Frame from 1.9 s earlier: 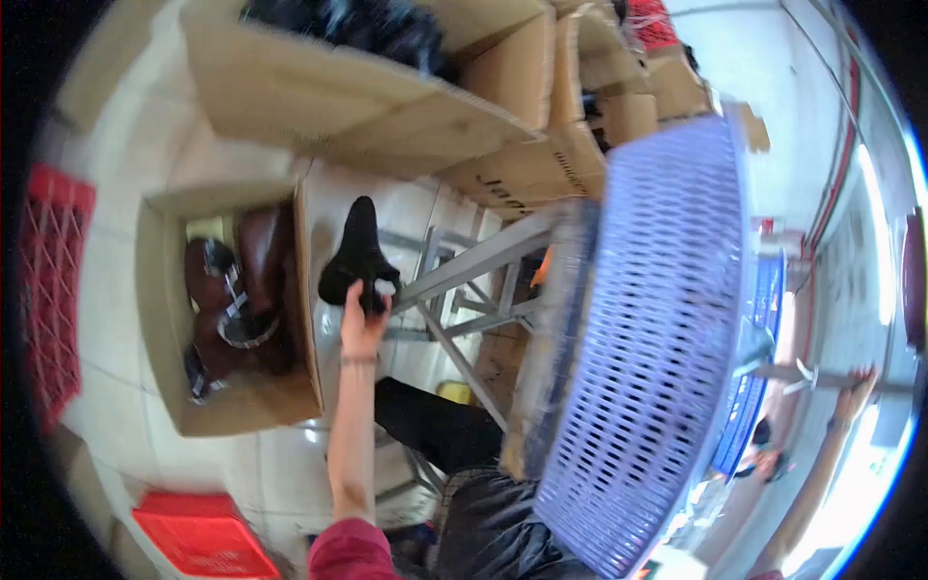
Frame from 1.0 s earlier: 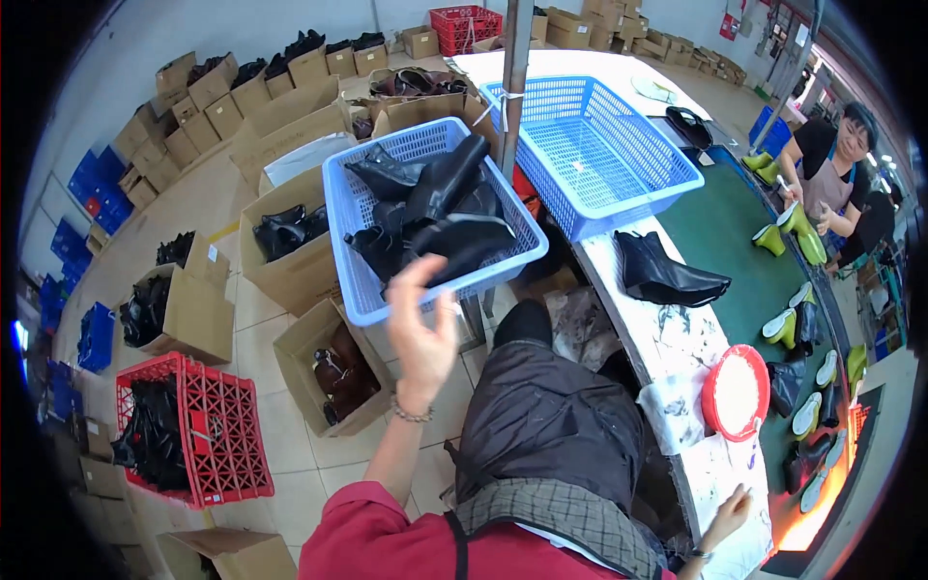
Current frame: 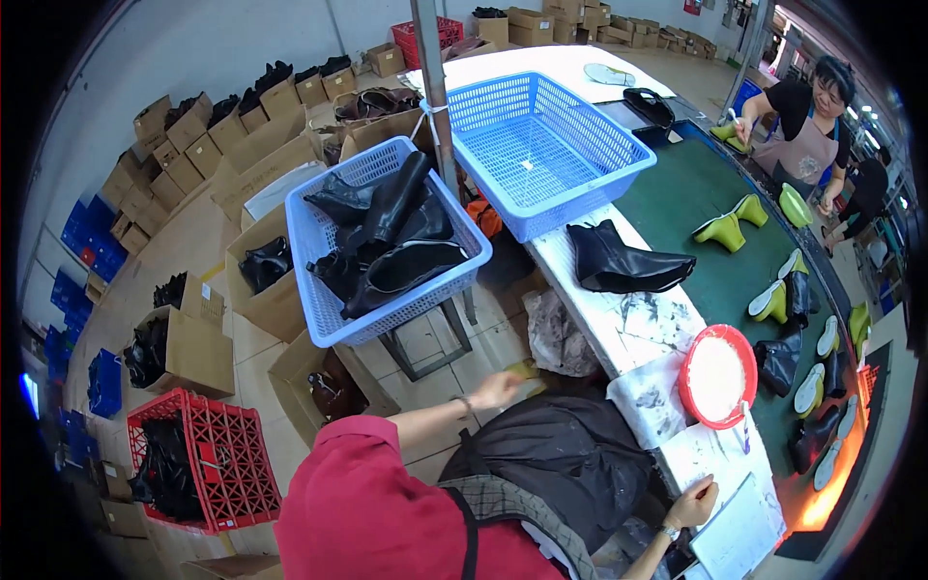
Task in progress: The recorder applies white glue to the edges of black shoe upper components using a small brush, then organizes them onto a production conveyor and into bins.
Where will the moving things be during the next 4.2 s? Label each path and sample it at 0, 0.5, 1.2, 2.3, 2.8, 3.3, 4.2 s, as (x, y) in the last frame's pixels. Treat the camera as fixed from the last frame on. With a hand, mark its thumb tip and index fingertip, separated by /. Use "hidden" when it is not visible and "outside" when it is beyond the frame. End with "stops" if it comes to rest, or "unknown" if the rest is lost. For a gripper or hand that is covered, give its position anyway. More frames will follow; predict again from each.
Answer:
left hand: (516, 388)/(520, 378) (455, 445)/(455, 450) (510, 418)/(510, 415) (565, 365)/(564, 362) (580, 351)/(573, 350) (595, 375)/(591, 380) (598, 374)/(592, 380)
right hand: (711, 477)/(701, 490) (697, 489)/(693, 493) (644, 512)/(649, 521) (641, 496)/(642, 495) (687, 469)/(686, 467) (738, 448)/(737, 448) (726, 449)/(723, 451)

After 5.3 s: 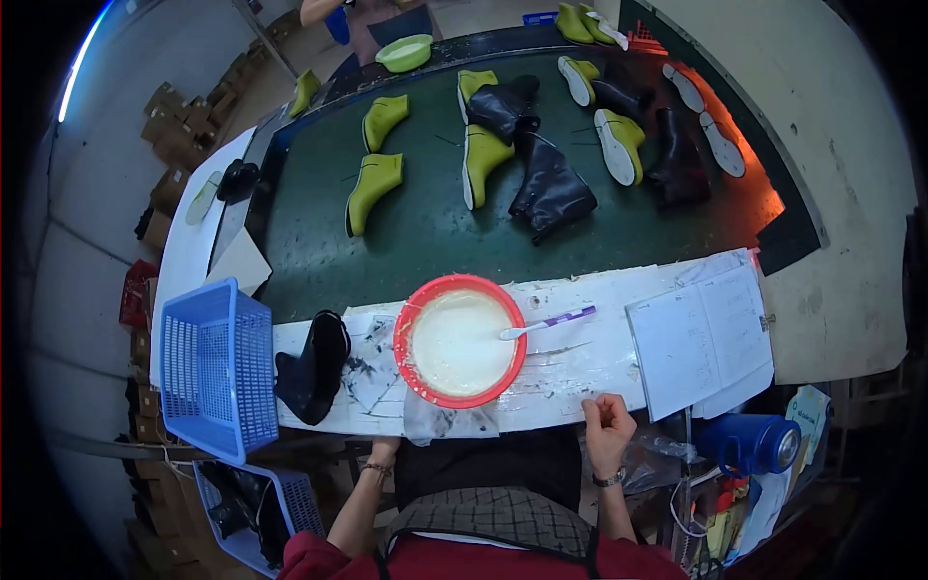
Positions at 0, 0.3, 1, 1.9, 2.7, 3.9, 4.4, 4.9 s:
black leather boot upper: (313, 370) (313, 370) (321, 355) (366, 411) (346, 380) (382, 375) (348, 326) (351, 315)
white and purple glue brush: (548, 322) (548, 322) (518, 327) (449, 351) (453, 324) (460, 304) (444, 382) (442, 369)
left hand: (395, 418)/(395, 409) (401, 442)/(398, 432) (330, 380)/(301, 318) (344, 400)/(346, 393) (332, 369)/(334, 347) (368, 431)/(335, 390) (357, 383)/(305, 355) (342, 362)/(315, 332)
right hand: (587, 400)/(592, 404) (592, 374)/(584, 380) (543, 340)/(547, 326) (474, 356)/(471, 343) (470, 336)/(472, 323) (480, 316)/(483, 302) (467, 390)/(463, 373) (467, 387)/(467, 374)

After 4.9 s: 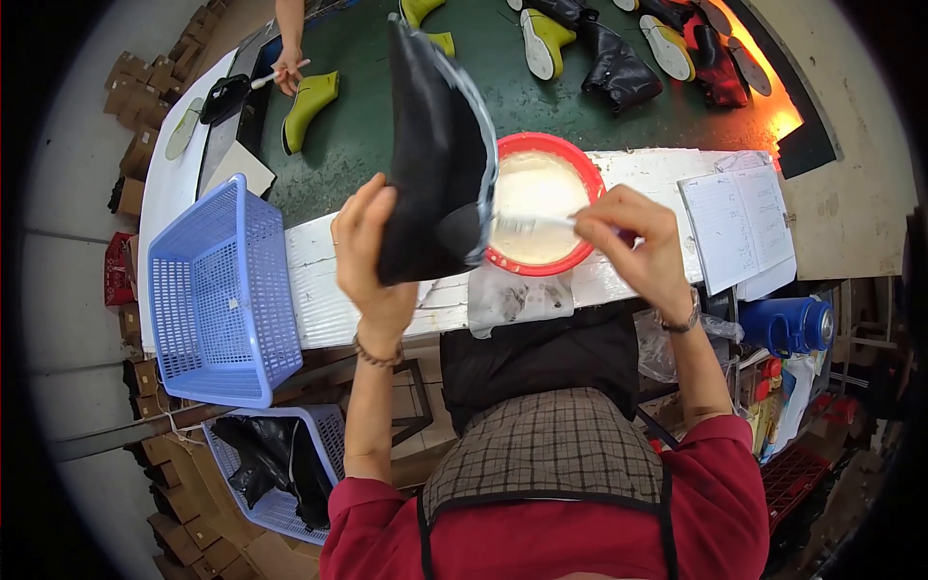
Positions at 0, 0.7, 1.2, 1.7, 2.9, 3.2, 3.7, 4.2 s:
black leather boot upper: (436, 159) (432, 266) (509, 314) (443, 171) (514, 71) stops
black leather boot upper: hidden hidden hidden hidden (249, 463) (184, 432) (198, 420) (271, 447)
white and purple glue brush: (548, 222) (560, 192) (512, 196) (621, 132) (623, 146) (638, 147) (627, 150) (629, 147)
left hand: (413, 229)/(388, 185) (373, 323)/(370, 282) (433, 343)/(450, 290) (418, 226)/(406, 183) (257, 505)/(244, 497) (202, 494)/(181, 476) (203, 478)/(183, 453) (310, 480)/(286, 475)
right hand: (578, 240)/(576, 226) (587, 196)/(588, 182) (547, 183)/(541, 168) (624, 146)/(617, 145) (629, 161)/(626, 154) (643, 171)/(643, 162) (631, 175)/(630, 166) (631, 164)/(629, 155)

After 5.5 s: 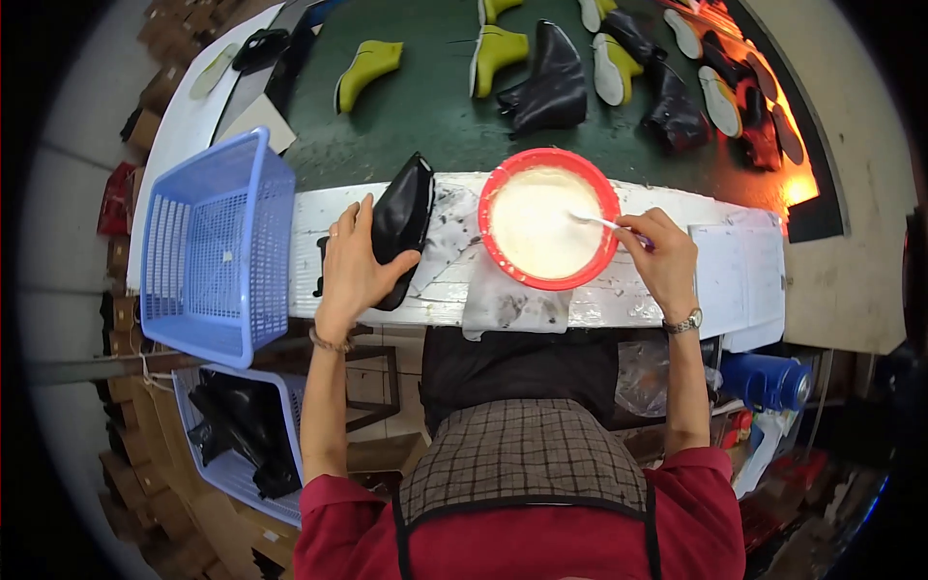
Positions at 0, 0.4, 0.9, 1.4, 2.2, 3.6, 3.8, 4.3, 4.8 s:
black leather boot upper: (397, 229) (387, 233) (440, 303) (428, 245) (396, 223) (478, 170) (478, 146) (415, 179) (422, 245)
white and purple glue brush: (603, 223) (601, 234) (556, 219) (532, 243) (602, 219) (583, 236) (571, 265) (598, 234) (575, 200)
left hand: (409, 254)/(371, 198) (387, 219)/(379, 203) (451, 287)/(450, 270) (418, 203)/(414, 190) (409, 231)/(358, 168) (453, 236)/(388, 182) (456, 212)/(392, 164) (378, 243)/(361, 198) (365, 266)/(368, 240)
right hand: (624, 230)/(627, 221) (623, 243)/(623, 234) (583, 221)/(582, 208) (563, 249)/(562, 233) (617, 228)/(619, 221) (603, 251)/(612, 230) (600, 273)/(605, 254) (613, 234)/(617, 227) (601, 211)/(601, 193)

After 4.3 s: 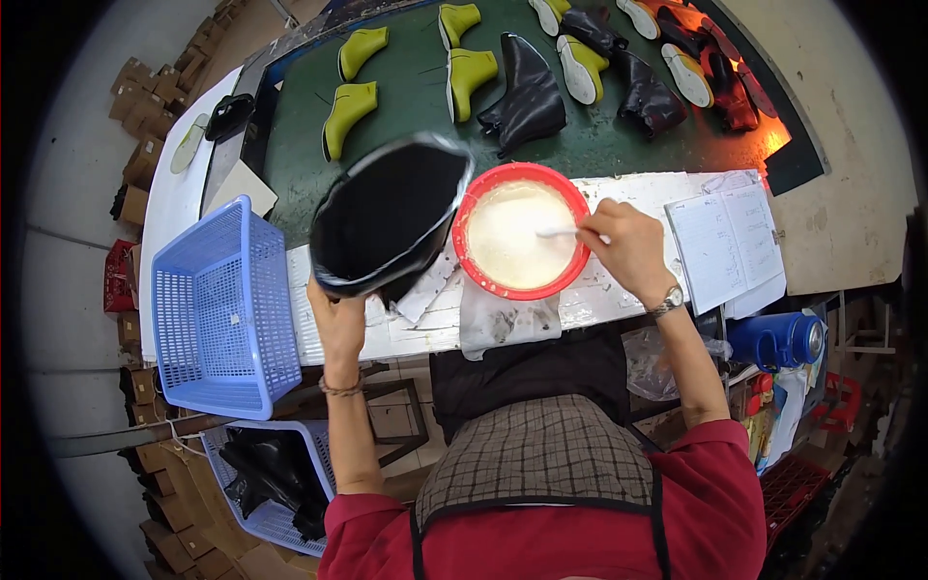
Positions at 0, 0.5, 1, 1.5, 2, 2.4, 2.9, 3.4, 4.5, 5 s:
black leather boot upper: (389, 217) (408, 277) (469, 305) (459, 254) (456, 35) (513, 28) stops
black leather boot upper: (271, 464) (271, 464) (271, 464) (271, 464) (271, 464) (271, 464) (274, 461) (339, 324) (428, 327) (422, 315)
white and purple glue brush: (571, 232) (535, 206) (503, 210) (535, 111) (603, 169) (616, 155) (614, 151) (551, 209) (519, 233) (520, 228)
left hand: (366, 282)/(344, 244) (359, 305)/(359, 281) (413, 353)/(420, 329) (416, 332)/(437, 308) (453, 52)/(462, 53) (485, 131)/(495, 100) (283, 491)/(262, 490) (329, 329)/(310, 303) (428, 312)/(428, 288) (416, 291)/(416, 267)
right hand: (585, 229)/(588, 221) (563, 211)/(558, 194) (536, 206)/(530, 190) (555, 131)/(549, 126) (603, 184)/(596, 187) (615, 168)/(608, 169) (613, 165)/(606, 164) (575, 213)/(577, 203) (544, 235)/(538, 221) (542, 232)/(539, 221)

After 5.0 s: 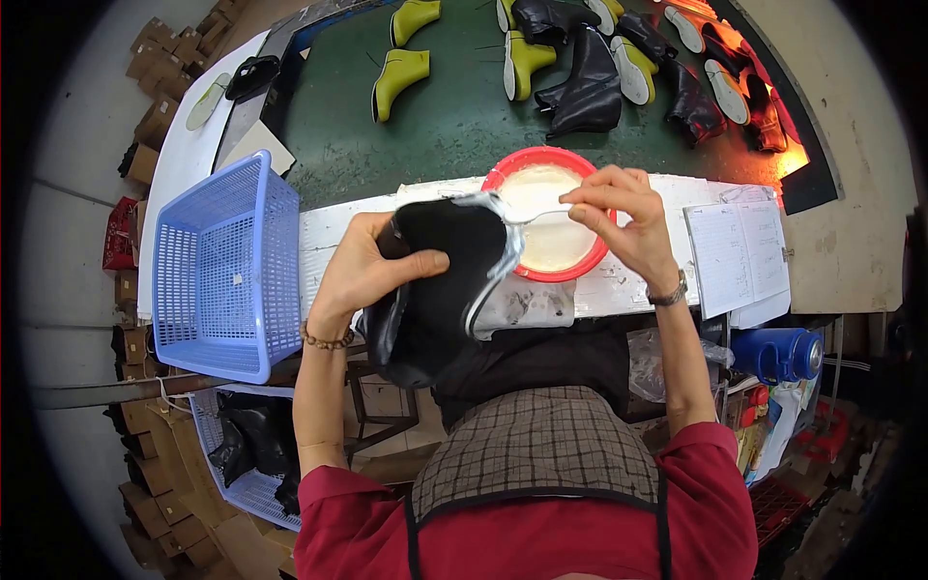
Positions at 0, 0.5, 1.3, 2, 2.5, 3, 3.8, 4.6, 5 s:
black leather boot upper: (439, 287) (423, 261) (410, 209) (480, 210) (476, 150) (416, 228) (495, 288) (425, 116) (469, 93)
white and purple glue brush: (551, 209) (537, 180) (606, 220) (592, 173) (545, 266) (602, 216) (549, 210) (628, 165) (633, 166)
left hand: (441, 259)/(441, 235) (435, 241)/(417, 202) (376, 278)/(369, 212) (445, 279)/(413, 223) (450, 213)/(414, 169) (373, 280)/(376, 270) (430, 323)/(451, 302) (426, 165)/(424, 162) (451, 108)/(453, 99)
right hand: (572, 215)/(571, 204) (563, 184)/(561, 173) (623, 228)/(626, 222) (611, 184)/(616, 170) (580, 270)/(578, 253) (624, 219)/(625, 213) (584, 208)/(581, 194) (630, 183)/(623, 182) (633, 183)/(628, 182)

